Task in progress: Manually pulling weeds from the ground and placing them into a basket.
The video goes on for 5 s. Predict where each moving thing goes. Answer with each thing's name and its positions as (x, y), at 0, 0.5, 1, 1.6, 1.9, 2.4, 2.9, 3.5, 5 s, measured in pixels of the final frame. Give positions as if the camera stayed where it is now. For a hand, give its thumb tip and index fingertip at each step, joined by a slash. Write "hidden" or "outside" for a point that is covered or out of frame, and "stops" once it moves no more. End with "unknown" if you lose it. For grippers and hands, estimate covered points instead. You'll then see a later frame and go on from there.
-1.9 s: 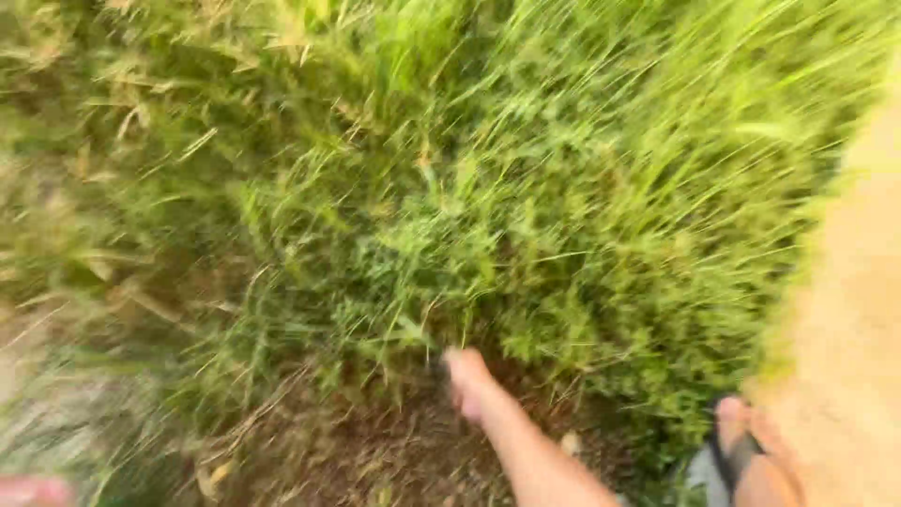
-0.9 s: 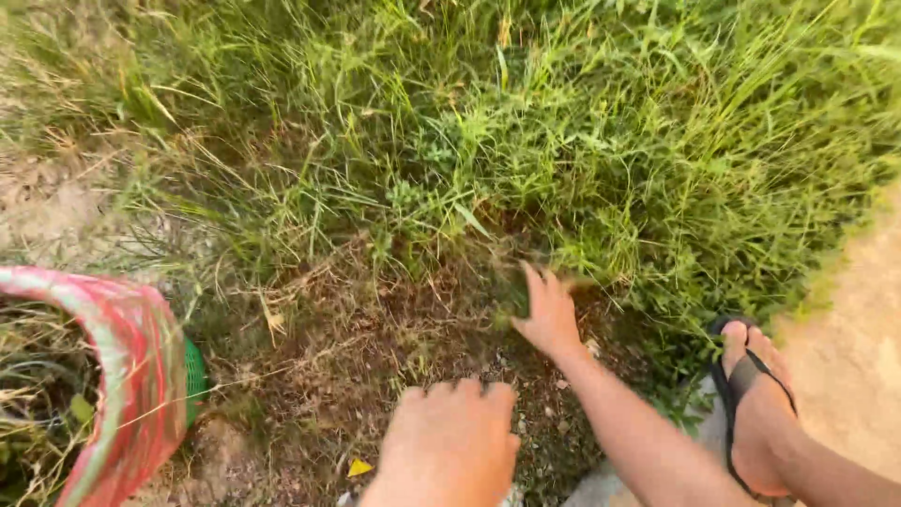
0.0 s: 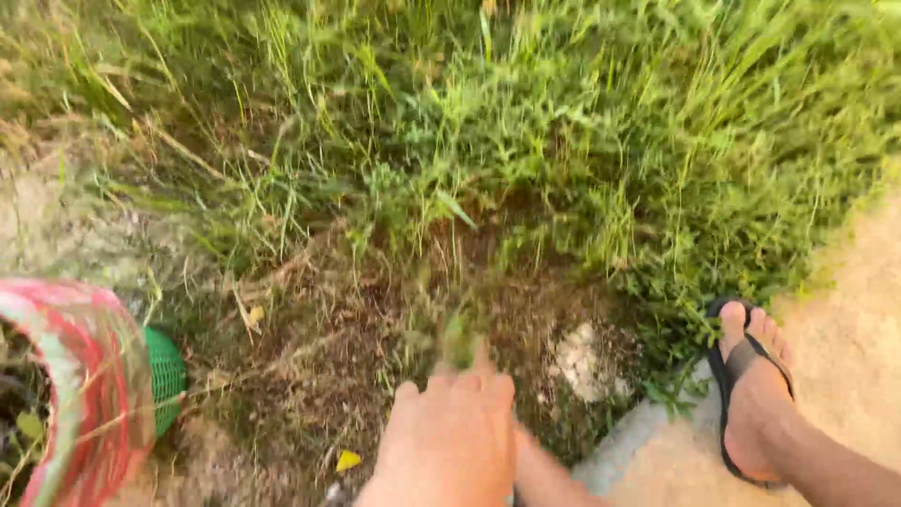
bunch of green weeds and grass: (453, 332) (499, 221) (487, 338) (570, 234) (542, 219) (531, 279) (518, 187) (513, 300) (517, 282)
left hand: (513, 445)/(482, 402) (507, 458)/(477, 412) (512, 424)/(487, 384) (520, 444)/(496, 388) (518, 435)/(496, 384) (529, 424)/(511, 370) (532, 423)/(504, 378) (519, 411)/(491, 369) (547, 451)/(516, 396)
right hand: (647, 313)/(653, 320) (516, 235)/(522, 201) (481, 373)/(478, 377) (560, 268)/(584, 222) (561, 243)/(563, 221) (506, 306)/(535, 289) (521, 224)/(530, 189) (511, 326)/(511, 333) (504, 300)/(521, 294)

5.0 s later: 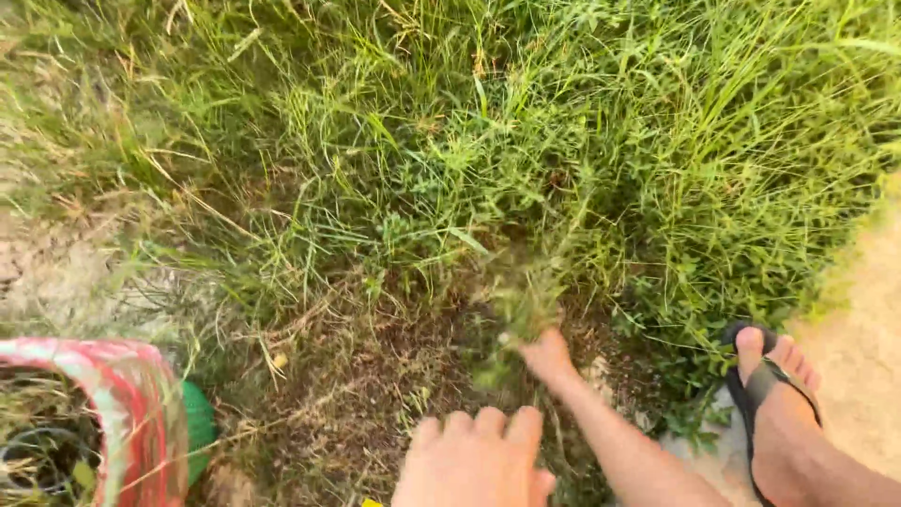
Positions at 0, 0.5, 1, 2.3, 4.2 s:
bunch of green weeds and grass: (518, 321) (468, 204) (441, 344) (481, 209) (516, 312)
right hand: (505, 339)/(523, 333) (471, 234)/(476, 210) (456, 376)/(457, 379) (491, 224)/(492, 215) (515, 333)/(512, 328)

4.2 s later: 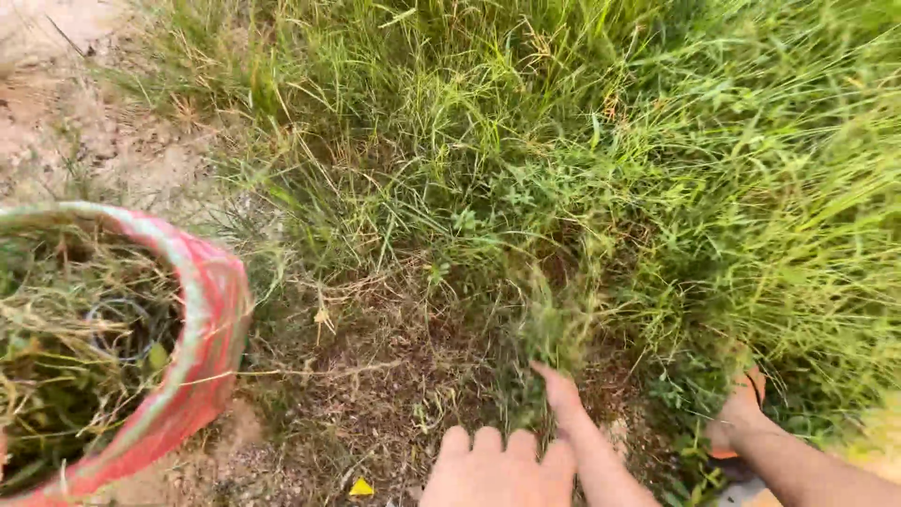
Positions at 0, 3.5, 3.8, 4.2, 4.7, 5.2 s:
bunch of green weeds and grass: (546, 338) (451, 337) (420, 303) (395, 236) (545, 331) (475, 386)
right hand: (540, 357)/(536, 352) (478, 366)/(472, 328) (458, 311)/(445, 270) (418, 261)/(415, 232) (546, 351)/(540, 347) (485, 394)/(440, 380)

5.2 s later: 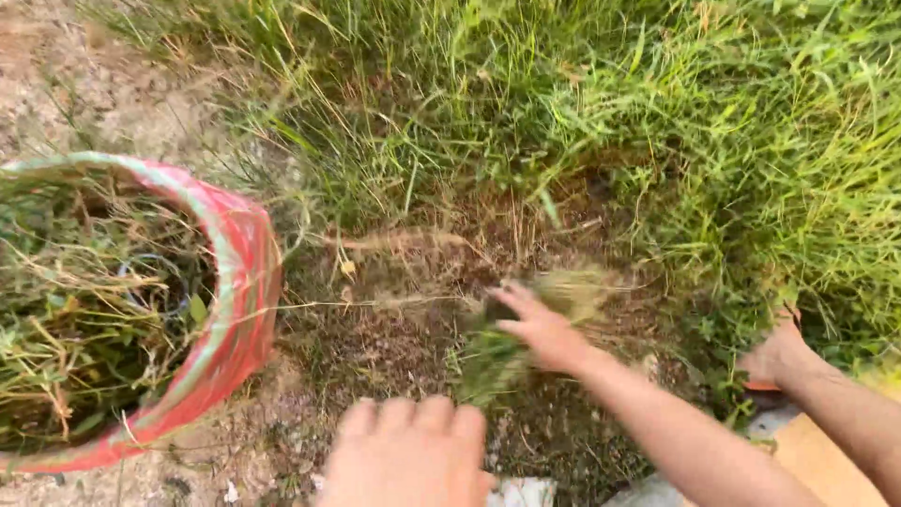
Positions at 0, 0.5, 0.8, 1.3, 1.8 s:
bunch of green weeds and grass: (528, 331) (499, 313) (532, 327) (382, 249) (610, 332)
left hand: (483, 494)/(454, 427) (533, 464)/(504, 388) (547, 475)/(510, 409) (522, 455)/(492, 387) (579, 442)/(535, 389)
right hand: (539, 338)/(492, 326) (528, 339)/(516, 305) (552, 322)/(521, 297) (412, 265)/(387, 235) (637, 339)/(617, 305)

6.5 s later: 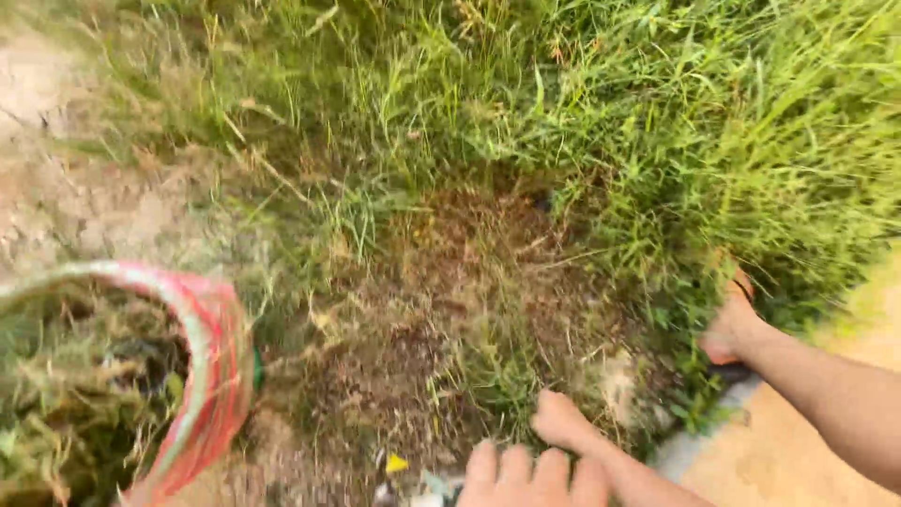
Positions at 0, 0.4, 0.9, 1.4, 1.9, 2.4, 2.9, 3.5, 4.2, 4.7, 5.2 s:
bunch of green weeds and grass: (510, 387) (591, 299) (541, 349) (512, 436) (592, 329) (588, 426) (527, 225) (349, 213) (117, 360) (118, 385) (84, 375)
left hand: outside/(569, 491) (531, 501)/(500, 469) (438, 407)/(413, 365) (459, 383)/(433, 358) (465, 344)/(444, 341) (471, 329)/(450, 325) (439, 371)/(434, 395) (327, 266)/(246, 237) (129, 352)/(129, 335) (132, 373)/(132, 334) (174, 368)/(165, 319)
right hand: (542, 410)/(544, 406) (597, 313)/(599, 287) (533, 362)/(555, 324) (540, 443)/(515, 421) (624, 357)/(614, 335) (603, 465)/(609, 426) (490, 254)/(488, 255) (363, 230)/(346, 231) (194, 396)/(195, 372) (495, 412)/(498, 404) (490, 377)/(499, 364)

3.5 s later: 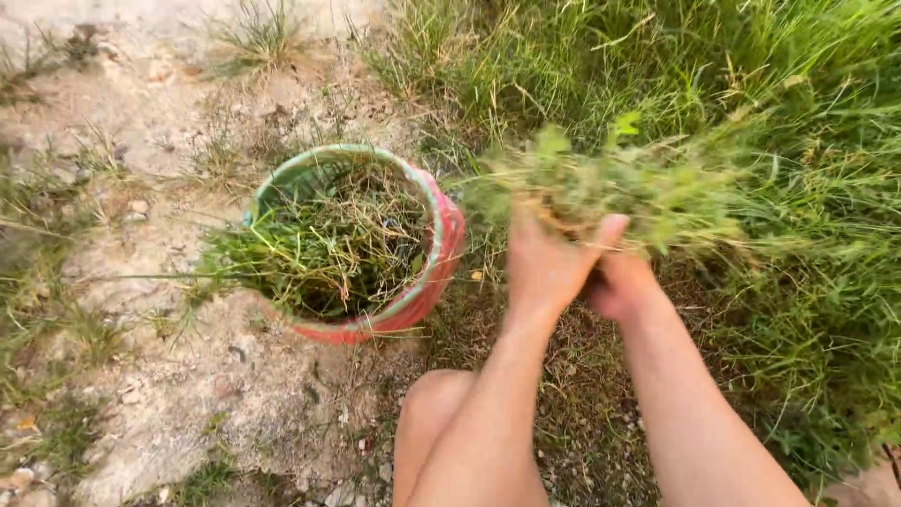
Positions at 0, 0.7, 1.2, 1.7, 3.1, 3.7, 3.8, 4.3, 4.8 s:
bunch of green weeds and grass: (605, 194) (343, 232) (316, 253) (318, 232) hidden hidden hidden hidden hidden
small leafy weed sprig: hidden hidden hidden hidden (818, 482) (843, 444) (816, 449) (717, 475) (714, 479)
left hand: (620, 219)/(535, 179) (353, 230)/(354, 219) (330, 248)/(336, 221) (369, 258)/(374, 220) (721, 313)/(731, 268) (720, 389)/(702, 346) (716, 390)/(698, 349) (673, 379)/(659, 341) (707, 392)/(693, 352)
right hand: (586, 214)/(562, 211) (425, 276)/(416, 262) (581, 425)/(579, 422) (593, 391)/(597, 388) outside/(776, 481) (821, 428)/(820, 445) (804, 438)/(801, 457) (733, 497)/(730, 496) (781, 504)/(799, 473)

